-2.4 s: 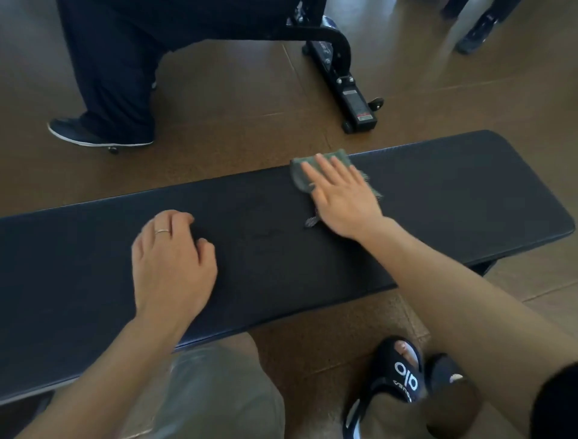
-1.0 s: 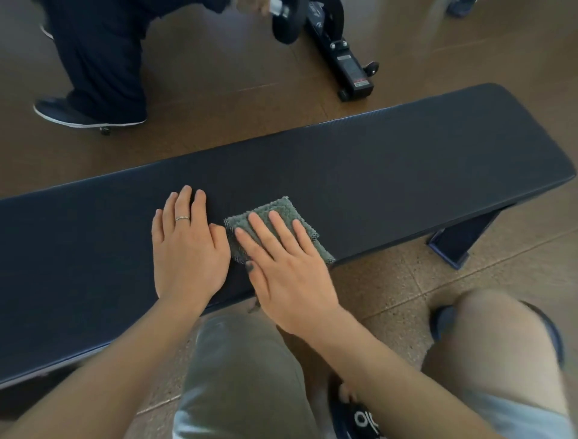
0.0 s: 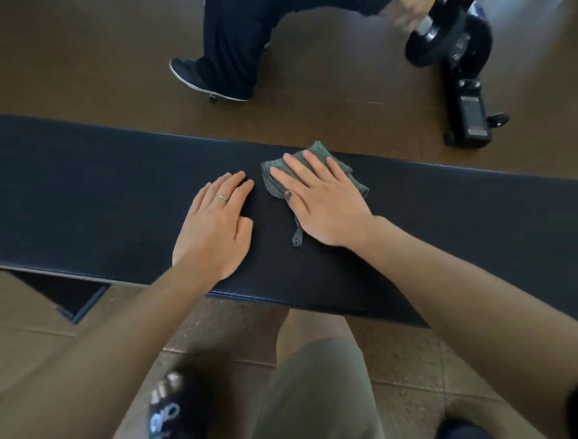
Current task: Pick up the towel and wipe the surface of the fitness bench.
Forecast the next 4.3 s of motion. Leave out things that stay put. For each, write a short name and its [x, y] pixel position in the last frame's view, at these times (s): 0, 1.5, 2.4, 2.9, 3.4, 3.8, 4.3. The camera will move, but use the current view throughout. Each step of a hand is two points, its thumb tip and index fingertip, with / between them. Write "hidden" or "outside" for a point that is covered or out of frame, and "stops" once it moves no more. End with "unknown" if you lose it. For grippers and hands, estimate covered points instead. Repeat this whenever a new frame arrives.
gray-green cleaning towel: [312, 177] [292, 190] [215, 205] [198, 184] [175, 167] [242, 152] [224, 172]
left hand: [242, 213]/[246, 181] [163, 238]/[170, 215] [145, 227]/[149, 198] [105, 219]/[112, 206] [103, 219]/[104, 199] [106, 222]/[109, 205] [106, 224]/[110, 205]
right hand: [291, 191]/[278, 165] [264, 196]/[264, 167] [189, 228]/[181, 200] [173, 204]/[161, 180] [156, 184]/[143, 164] [202, 143]/[208, 130] [205, 191]/[202, 166]

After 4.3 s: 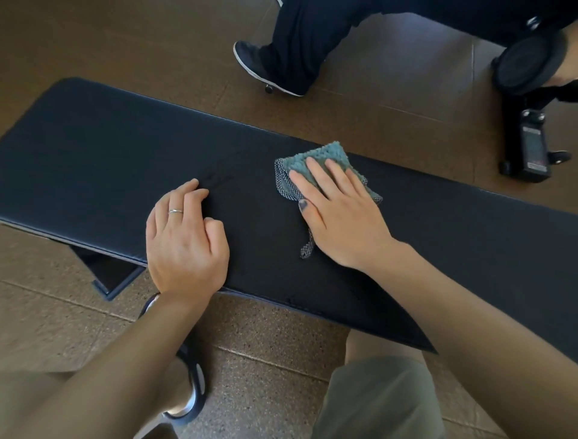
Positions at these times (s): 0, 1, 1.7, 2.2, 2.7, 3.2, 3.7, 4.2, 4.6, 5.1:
gray-green cleaning towel: [325, 181] [283, 232] [253, 192] [244, 257] [262, 234] [214, 238] [209, 211] [177, 234] [189, 181] [329, 165]
left hand: [199, 218]/[200, 197] [197, 219]/[199, 195] [119, 181]/[128, 174] [111, 181]/[119, 176] [108, 182]/[118, 175] [100, 181]/[115, 178] stops
right hand: [306, 199]/[297, 170] [273, 267]/[248, 239] [210, 189]/[226, 158] [209, 265]/[225, 226] [229, 235]/[243, 198] [182, 252]/[191, 213] [179, 220]/[185, 185] [144, 258]/[145, 217] [153, 195]/[157, 164] [306, 156]/[318, 137]

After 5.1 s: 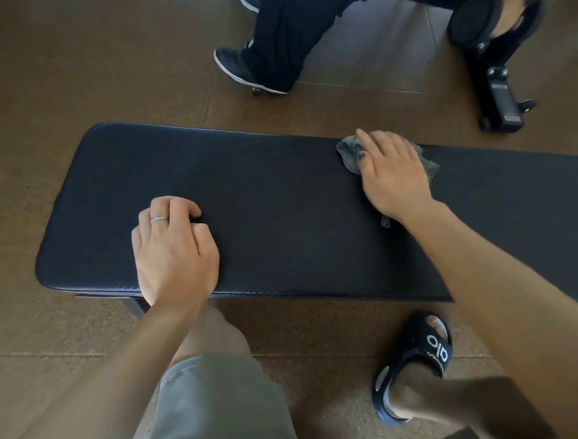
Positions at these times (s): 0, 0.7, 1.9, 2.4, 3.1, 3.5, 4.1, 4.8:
gray-green cleaning towel: [387, 159] [354, 157] [281, 160] [267, 179] [255, 254] [276, 233] [372, 157] [275, 146]
right hand: [365, 155]/[365, 134] [322, 148]/[334, 124] [291, 127]/[294, 143] [245, 196]/[248, 162] [237, 284]/[234, 245] [262, 255]/[260, 219] [365, 164]/[370, 140] [264, 149]/[264, 125]

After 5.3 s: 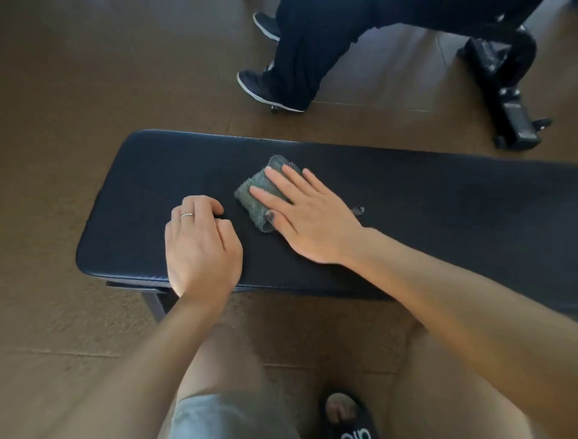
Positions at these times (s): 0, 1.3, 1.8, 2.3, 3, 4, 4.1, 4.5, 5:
gray-green cleaning towel: [270, 193] [131, 243] [145, 255] [155, 260] [155, 161] [123, 149] [139, 130] [232, 148] [130, 223]
left hand: [210, 223]/[217, 218] [71, 243]/[118, 239] [59, 254]/[109, 232] [55, 257]/[104, 233] [70, 249]/[87, 227] [67, 262]/[82, 233] [68, 263]/[84, 233] stops
right hand: [270, 210]/[255, 182] [134, 282]/[104, 260] [159, 297]/[135, 286] [171, 296]/[147, 286] [152, 175]/[146, 153] [110, 148]/[125, 154] [130, 134]/[137, 133] [227, 159]/[227, 136] [142, 252]/[127, 229]

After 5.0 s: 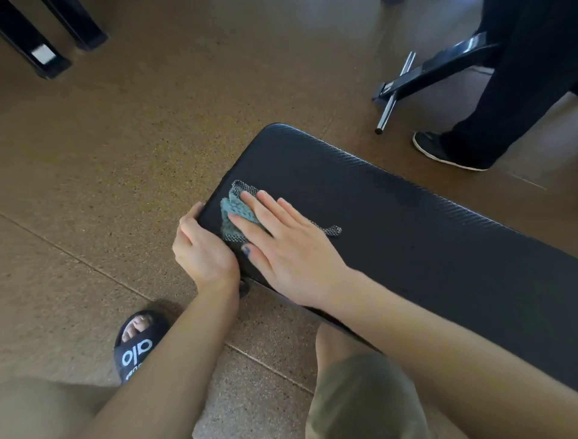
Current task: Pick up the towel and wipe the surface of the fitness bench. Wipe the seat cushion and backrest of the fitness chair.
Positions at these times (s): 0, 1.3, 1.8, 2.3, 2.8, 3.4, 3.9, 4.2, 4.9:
gray-green cleaning towel: [247, 213] [310, 166] [358, 181] [377, 191] [204, 226] [233, 162] [319, 122] [317, 13] hidden
left hand: [184, 225]/[203, 203] [231, 209]/[218, 189] [226, 209]/[219, 187] [191, 206]/[199, 181] [174, 228]/[202, 217] [193, 214]/[212, 206] [210, 170]/[204, 153] outside unknown
right hand: [250, 245]/[240, 215] [299, 184]/[302, 151] [353, 197]/[353, 169] [378, 205]/[373, 176] [206, 267]/[189, 243] [227, 157]/[235, 161] [316, 111]/[322, 123] outside unknown

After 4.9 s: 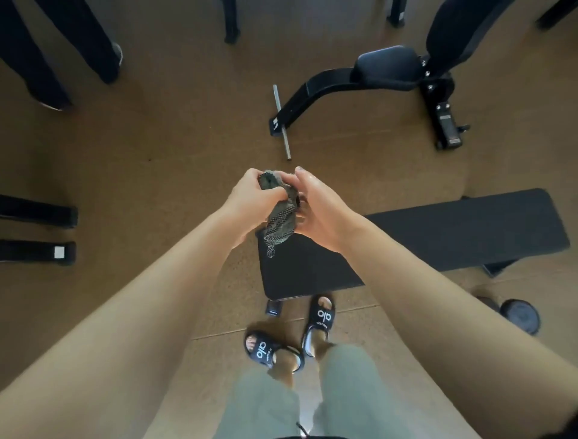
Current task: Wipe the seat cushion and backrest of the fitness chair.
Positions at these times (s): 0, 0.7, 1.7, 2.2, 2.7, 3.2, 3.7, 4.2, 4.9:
gray-green cleaning towel: [279, 208] [274, 112] outside outside outside [427, 22] [394, 70] [384, 75] [397, 76]
left hand: [286, 190]/[275, 181] [265, 88]/[271, 82] outside outside outside [422, 12]/[432, 6] [398, 79]/[402, 69] [380, 82]/[386, 75] [395, 85]/[407, 74]
right hand: [298, 172]/[272, 177] [282, 98]/[278, 97] outside outside outside [429, 27]/[432, 21] [416, 68]/[421, 72] [417, 76]/[420, 82] [428, 70]/[413, 83]

